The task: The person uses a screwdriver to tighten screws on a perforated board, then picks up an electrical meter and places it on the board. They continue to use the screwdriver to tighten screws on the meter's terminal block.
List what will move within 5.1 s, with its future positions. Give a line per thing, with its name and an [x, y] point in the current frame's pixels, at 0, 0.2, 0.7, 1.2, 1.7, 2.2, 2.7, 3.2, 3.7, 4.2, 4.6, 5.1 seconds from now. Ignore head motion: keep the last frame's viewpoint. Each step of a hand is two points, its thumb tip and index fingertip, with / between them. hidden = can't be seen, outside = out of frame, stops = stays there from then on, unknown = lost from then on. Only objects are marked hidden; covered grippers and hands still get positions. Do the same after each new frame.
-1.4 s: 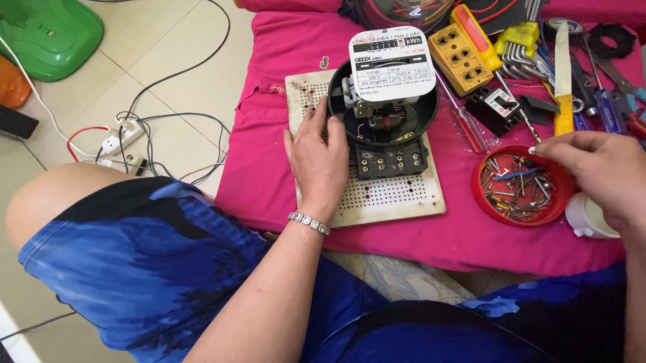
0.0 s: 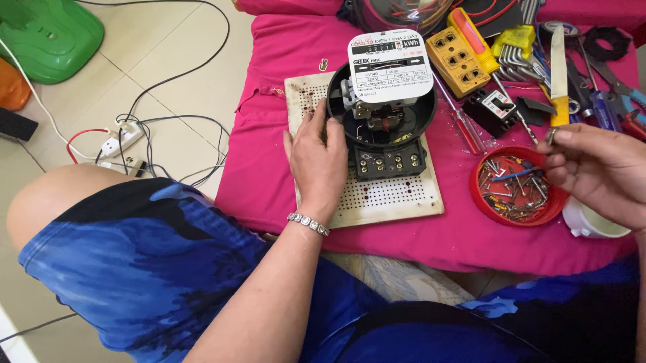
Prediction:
small silver screw: [551, 137] [560, 130] [498, 120] [435, 143] [425, 147] [426, 145] [427, 147] [424, 147] [426, 147] [426, 149] [425, 149] hidden
right hand: [564, 136]/[552, 136] [572, 133]/[552, 117] [515, 121]/[505, 119] [445, 148]/[441, 143] [435, 153]/[434, 145] [437, 151]/[435, 145] [438, 155]/[435, 147] [434, 157]/[430, 147] [437, 155]/[433, 144] [436, 161]/[430, 146] [437, 156]/[434, 147] [543, 156]/[540, 147]

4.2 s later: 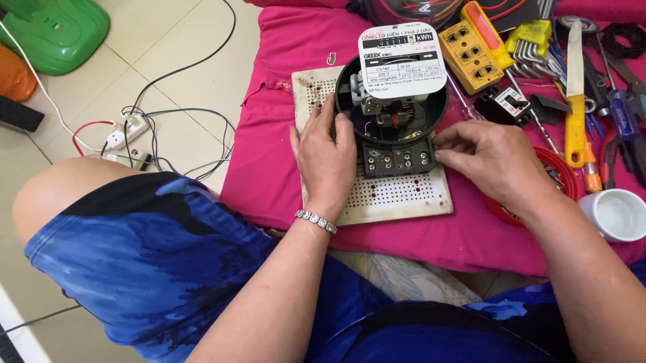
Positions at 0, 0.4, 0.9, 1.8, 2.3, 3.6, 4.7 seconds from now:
right hand: [443, 159]/[437, 144] [445, 155]/[441, 145] [553, 156]/[551, 146] [540, 206]/[537, 216] [546, 185]/[542, 182] [555, 164]/[546, 157] [527, 161]/[529, 155]

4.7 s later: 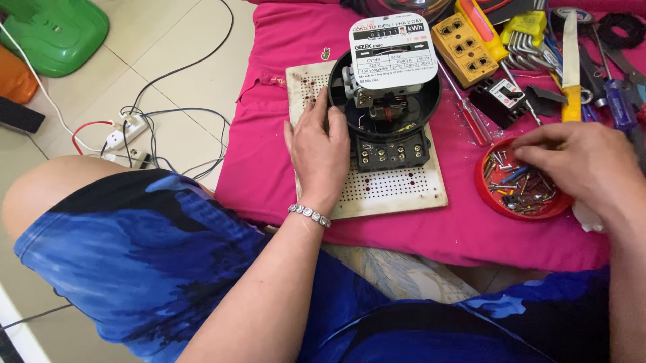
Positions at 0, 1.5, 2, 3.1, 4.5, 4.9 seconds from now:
long silver screw: hidden [494, 155] [515, 144] [465, 132] [396, 153] [394, 151]
right hand: [524, 155]/[526, 149] [504, 158]/[515, 157] [532, 143]/[526, 139] [486, 133]/[474, 125] [396, 169]/[404, 141] [397, 159]/[413, 155]

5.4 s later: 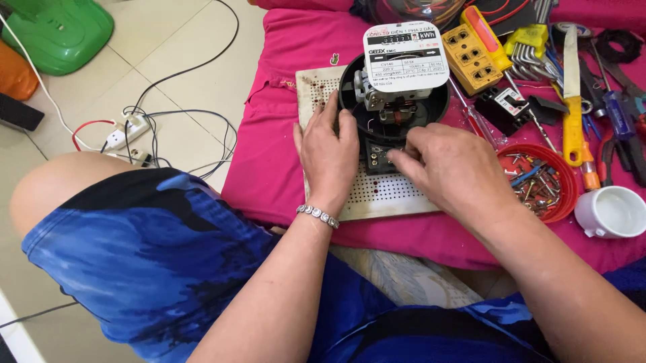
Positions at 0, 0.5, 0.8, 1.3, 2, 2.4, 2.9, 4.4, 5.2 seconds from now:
right hand: [396, 155]/[421, 160] [397, 152]/[421, 165] [401, 151]/[415, 163] [399, 159]/[419, 165] [402, 152]/[418, 161] [401, 154]/[422, 166] [400, 156]/[420, 164] [400, 156]/[408, 152] [402, 162]/[413, 155]

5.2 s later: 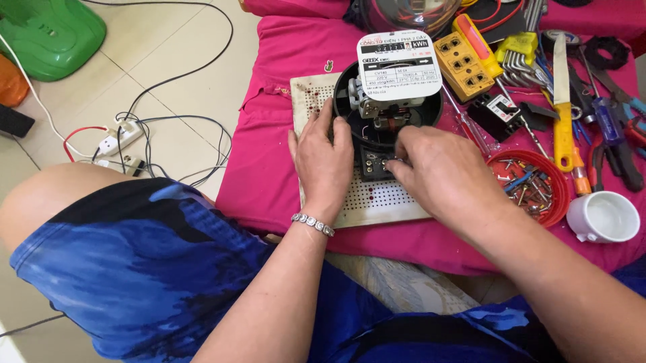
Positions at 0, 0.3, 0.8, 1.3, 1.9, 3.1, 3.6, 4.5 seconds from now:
long silver screw: hidden hidden [415, 177] [392, 176] [397, 176] [397, 175] [400, 172] hidden
right hand: [398, 168]/[408, 160] [399, 168]/[399, 159] [422, 182]/[419, 170] [392, 180]/[404, 177] [395, 178]/[407, 177] [404, 176]/[404, 177] [406, 177]/[405, 173] [517, 150]/[524, 142]

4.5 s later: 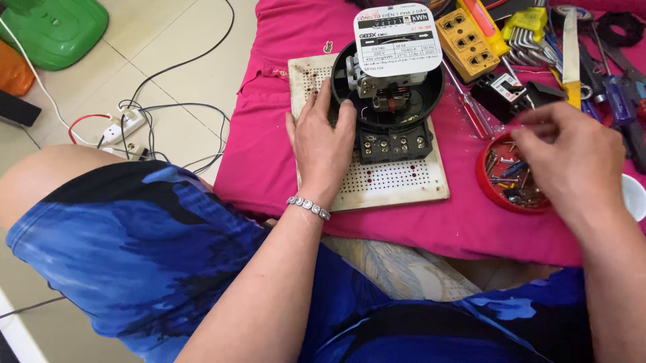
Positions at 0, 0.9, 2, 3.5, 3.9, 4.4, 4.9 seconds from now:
left hand: [349, 105]/[327, 82] [346, 105]/[326, 81] [347, 104]/[326, 79] [335, 91]/[312, 73] [333, 103]/[325, 81] [344, 144]/[335, 143] [343, 141]/[340, 146]
right hand: [524, 133]/[532, 124] [552, 150]/[546, 138] [522, 160]/[518, 151] [528, 152]/[526, 149] [526, 154]/[522, 152] [523, 151]/[522, 147] [505, 125]/[503, 115]

